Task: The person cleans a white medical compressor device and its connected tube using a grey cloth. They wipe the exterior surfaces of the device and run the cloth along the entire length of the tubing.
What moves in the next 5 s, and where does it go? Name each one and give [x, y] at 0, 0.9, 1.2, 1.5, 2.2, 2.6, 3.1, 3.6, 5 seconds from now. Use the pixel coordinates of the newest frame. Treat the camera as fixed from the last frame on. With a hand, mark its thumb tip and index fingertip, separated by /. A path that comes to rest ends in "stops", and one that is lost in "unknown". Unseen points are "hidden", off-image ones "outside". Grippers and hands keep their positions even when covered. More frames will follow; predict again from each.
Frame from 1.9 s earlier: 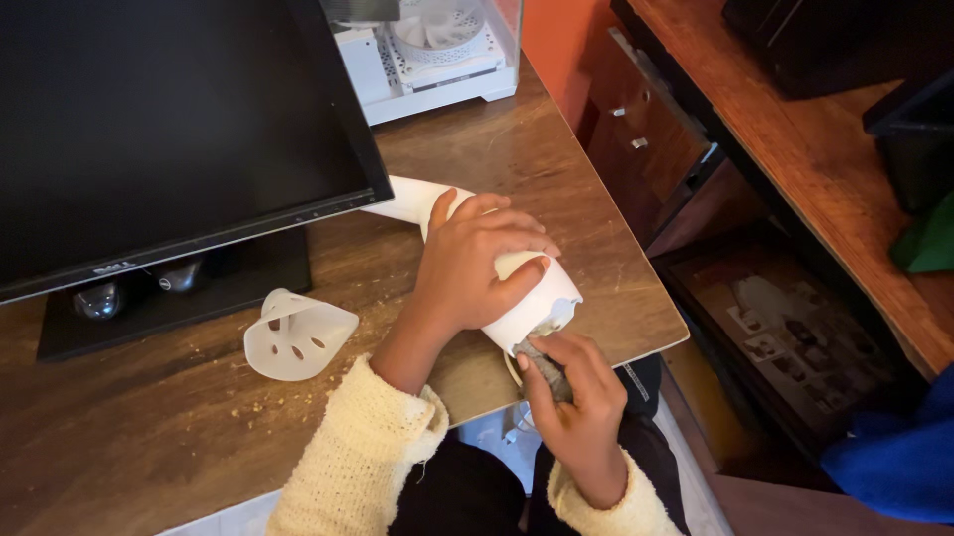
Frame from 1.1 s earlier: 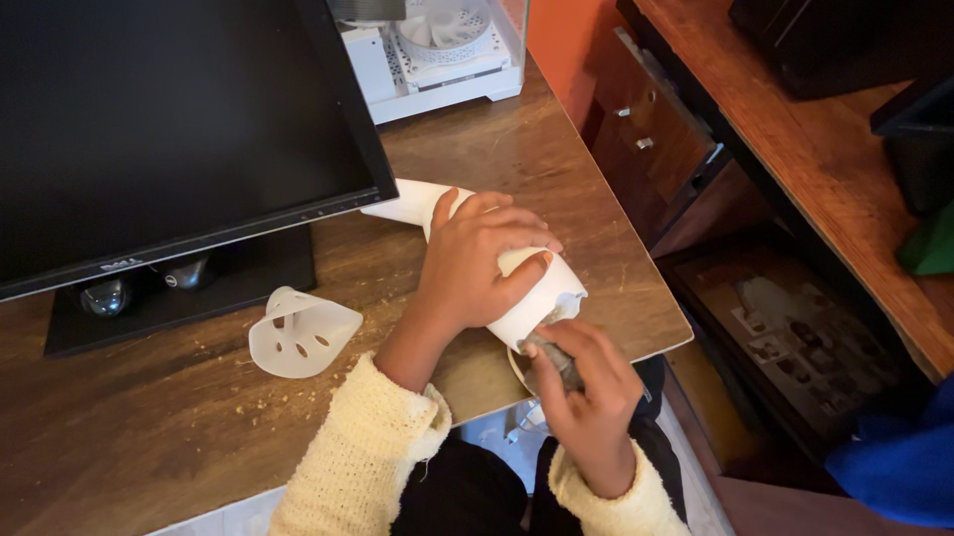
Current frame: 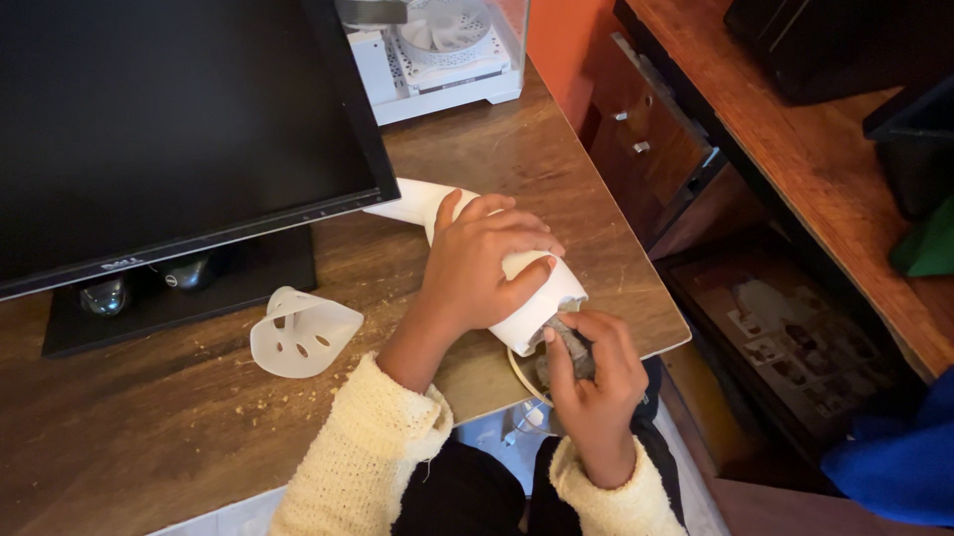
white medical compressor device: [495, 262] [497, 260] [497, 258] [492, 263] [475, 282] [482, 282] [520, 300] [522, 286] [525, 292]
grey cloth: [566, 354] [580, 344] [578, 346] [581, 357] [604, 391] [580, 398] [640, 391] [644, 387] [640, 343]
left hand: [547, 264]/[554, 254] [548, 266]/[557, 254] [547, 264]/[554, 253] [546, 260]/[551, 245] [543, 277]/[545, 253] [553, 291]/[555, 256] [515, 325]/[490, 267] [485, 329]/[479, 229] [508, 336]/[517, 240]
right hand: [552, 331]/[567, 314] [567, 324]/[586, 313] [564, 326]/[583, 315] [557, 342]/[567, 328] [595, 347]/[598, 332] [561, 369]/[567, 348] [626, 343]/[631, 326] [622, 349]/[631, 330] [638, 253]/[641, 234]

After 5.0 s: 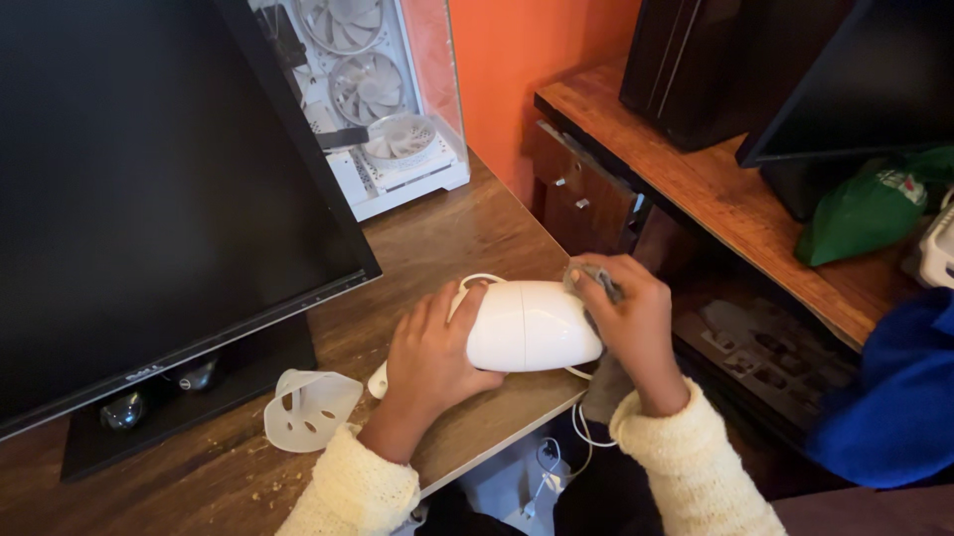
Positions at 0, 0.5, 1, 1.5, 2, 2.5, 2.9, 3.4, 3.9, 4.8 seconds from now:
white medical compressor device: [499, 329] [502, 329] [503, 328] [496, 335] [496, 340] [500, 340] [507, 349] [535, 374] [554, 477] outside
grey cloth: [602, 350] [587, 355] [611, 381] [566, 354] [604, 354] [613, 391] [595, 452] [623, 494] [673, 533] outside
left hand: [494, 373]/[482, 286] [496, 375]/[483, 286] [496, 374]/[483, 286] [493, 373]/[480, 291] [491, 374]/[488, 301] [498, 354]/[503, 314] [488, 343]/[499, 344] [531, 373]/[552, 385] [501, 510]/[525, 446] outside/[566, 534]
right hand: [581, 276]/[579, 261] [584, 347]/[578, 323] [552, 385]/[537, 348] [521, 315]/[512, 280] [546, 280]/[550, 293] [578, 295]/[578, 320] [594, 349]/[566, 351] [602, 462]/[587, 379] outside/[617, 458] outside/[720, 507]

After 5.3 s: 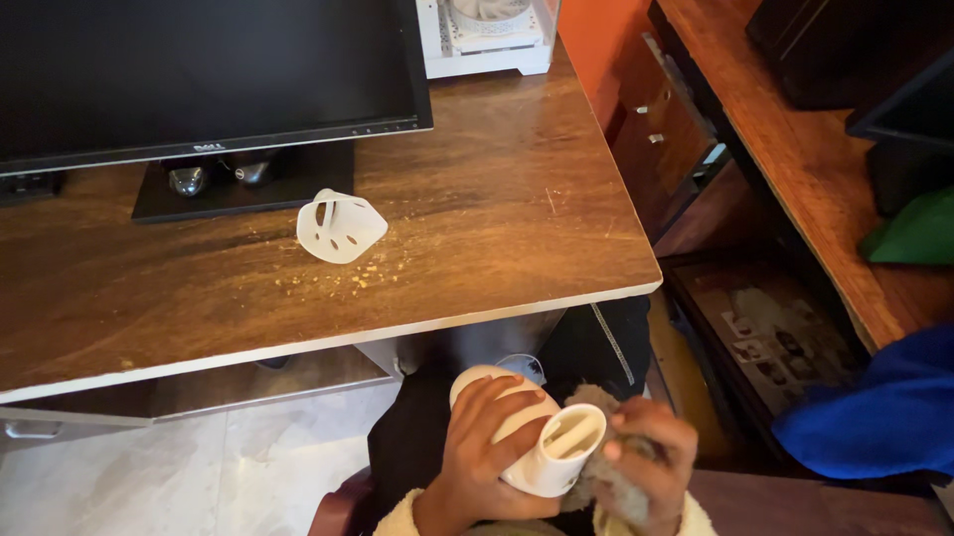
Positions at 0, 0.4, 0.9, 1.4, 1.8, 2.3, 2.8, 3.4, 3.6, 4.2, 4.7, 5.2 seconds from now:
white medical compressor device: [525, 429] [506, 413] [491, 328] [496, 289] [497, 287] [499, 290] [501, 292] [500, 301] [496, 291] [482, 211] [428, 141] [454, 147]
grey cloth: [614, 465] [708, 479] [663, 457] [620, 428] [641, 403] [635, 419] [614, 426] [603, 428] [638, 404] [549, 211] [564, 222] [564, 222]
thin white tube: [522, 362] [522, 362] [522, 362] [522, 362] [522, 362] [522, 362] [522, 362] [522, 362] [522, 362] [522, 362] [488, 340] [505, 362]
left hand: [559, 483]/[547, 421] [552, 431]/[556, 416] [554, 351]/[567, 344] [542, 316]/[558, 310] [545, 312]/[560, 305] [546, 315]/[559, 307] [548, 308]/[562, 302] [547, 320]/[560, 319] [526, 315]/[547, 302] [512, 259]/[473, 189] [465, 176]/[427, 110] [457, 181]/[455, 107]
right hand: [583, 471]/[606, 444] [744, 507]/[794, 482] [652, 437]/[657, 416] [620, 424]/[615, 386] [643, 405]/[634, 357] [649, 411]/[636, 365] [621, 405]/[617, 375] [646, 369]/[625, 351] [678, 342]/[654, 332] [550, 236]/[576, 178] [504, 299]/[487, 301] [512, 373]/[492, 391]

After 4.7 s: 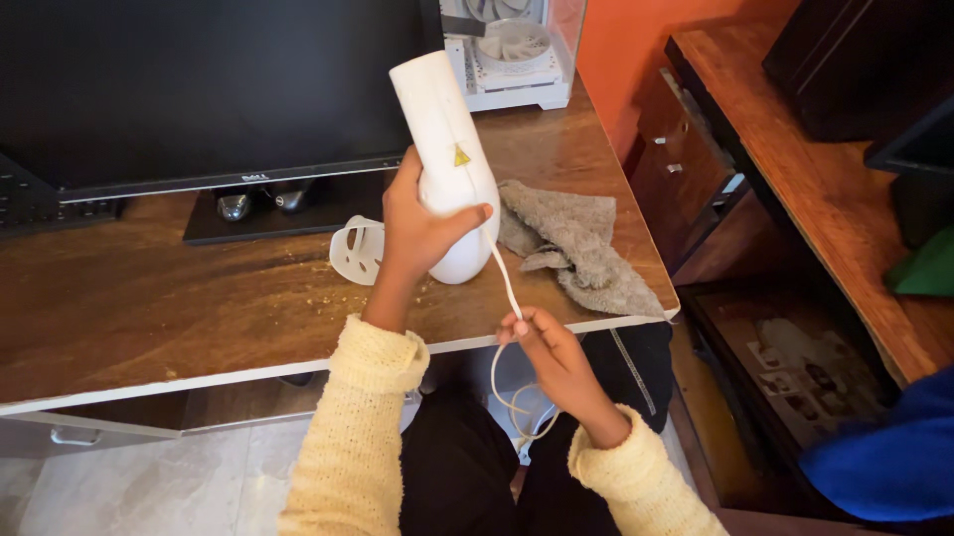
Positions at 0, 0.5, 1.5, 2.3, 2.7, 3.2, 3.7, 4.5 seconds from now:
white medical compressor device: [452, 176] [476, 180] [492, 181] [490, 188] stops
thin white tube: [504, 365] [520, 387] [494, 439] [439, 479] [390, 497] [371, 511] [414, 414] [447, 353]
left hand: [485, 208]/[452, 148] [478, 212]/[478, 144] [513, 245]/[430, 183] [450, 478]/[449, 432] [393, 460]/[387, 417] [343, 452]/[325, 401] [429, 433]/[414, 389] [447, 345]/[436, 310]
right hand: [521, 325]/[504, 327] [528, 399]/[507, 415] [500, 495]/[490, 496] outside [541, 506]/[545, 502] [582, 487]/[584, 483] [559, 293]/[565, 260] [602, 282]/[608, 254]

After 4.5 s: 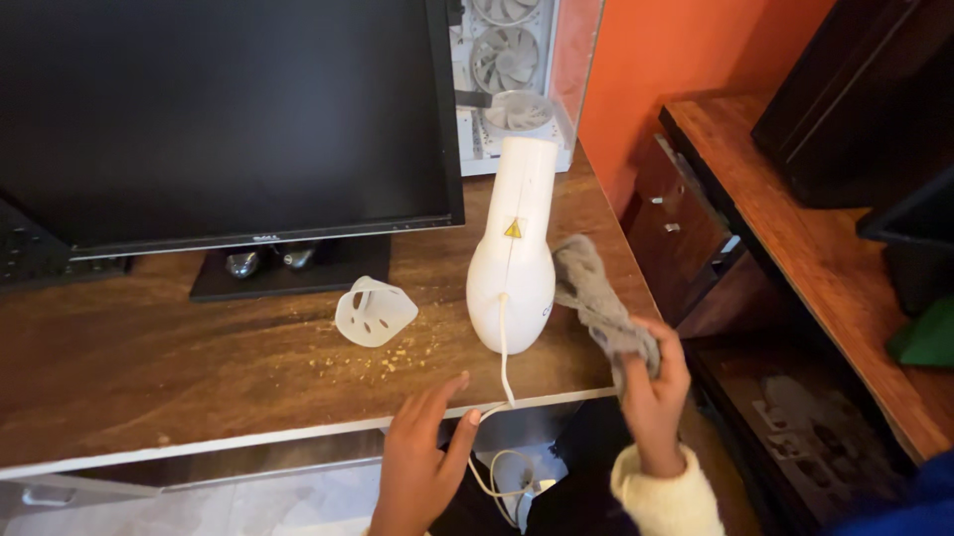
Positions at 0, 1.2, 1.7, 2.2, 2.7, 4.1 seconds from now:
white medical compressor device: [514, 253] [514, 253] [510, 281] [501, 276] stops
grey cloth: [602, 310] [538, 427] [586, 421] [567, 350] [549, 370] [544, 365]
thin white tube: [480, 432] [540, 348] [578, 353] [535, 427] [533, 436] [558, 462]
left hand: [474, 418]/[462, 379] [506, 435]/[515, 395] [517, 364]/[499, 255] [533, 355]/[487, 262] stops
right hand: [626, 352]/[632, 324] [530, 360]/[533, 331] [586, 365]/[566, 338] [548, 354]/[581, 305] [556, 336]/[568, 303] [556, 326]/[570, 302]

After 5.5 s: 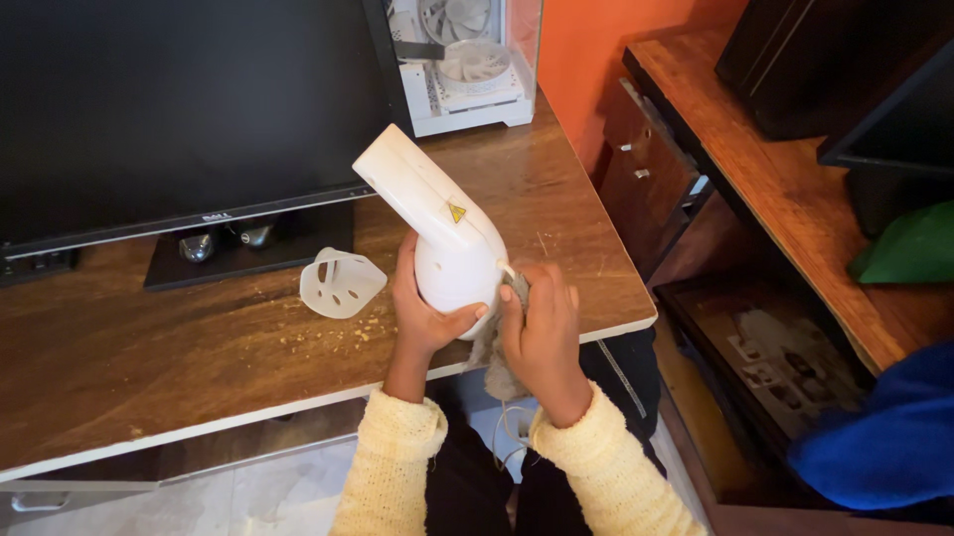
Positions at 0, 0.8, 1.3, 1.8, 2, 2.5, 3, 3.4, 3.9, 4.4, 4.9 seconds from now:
white medical compressor device: [447, 235] [451, 238] [455, 235] [457, 237] [456, 235] [462, 237] [471, 232] [471, 223] [472, 220] [473, 231] [473, 231]
grey cloth: [499, 339] [514, 369] [508, 381] [510, 395] [509, 396] [510, 413] [510, 434] [508, 443] [512, 443] [512, 441] [540, 429]
thin white tube: [499, 420] [530, 314] [526, 321] [525, 315] [525, 328] [529, 358] [529, 370] [524, 367] [520, 372] [515, 370] [523, 374]
left hand: [484, 306]/[429, 221] [488, 313]/[404, 242] [498, 311]/[432, 273] [529, 336]/[539, 306] [525, 334]/[533, 306] [522, 321]/[533, 312] [518, 324]/[523, 326] [515, 319]/[518, 323] [516, 312]/[516, 322] [496, 330]/[496, 318] [535, 404]/[534, 388]
right hand: [506, 290]/[515, 271] [528, 338]/[532, 324] [523, 349]/[526, 335] [524, 348]/[522, 333] [521, 355]/[521, 345] [528, 388]/[526, 380] [532, 397]/[526, 391] [527, 403]/[517, 396] [531, 415]/[521, 407] [529, 418]/[520, 409] [535, 418]/[527, 399]

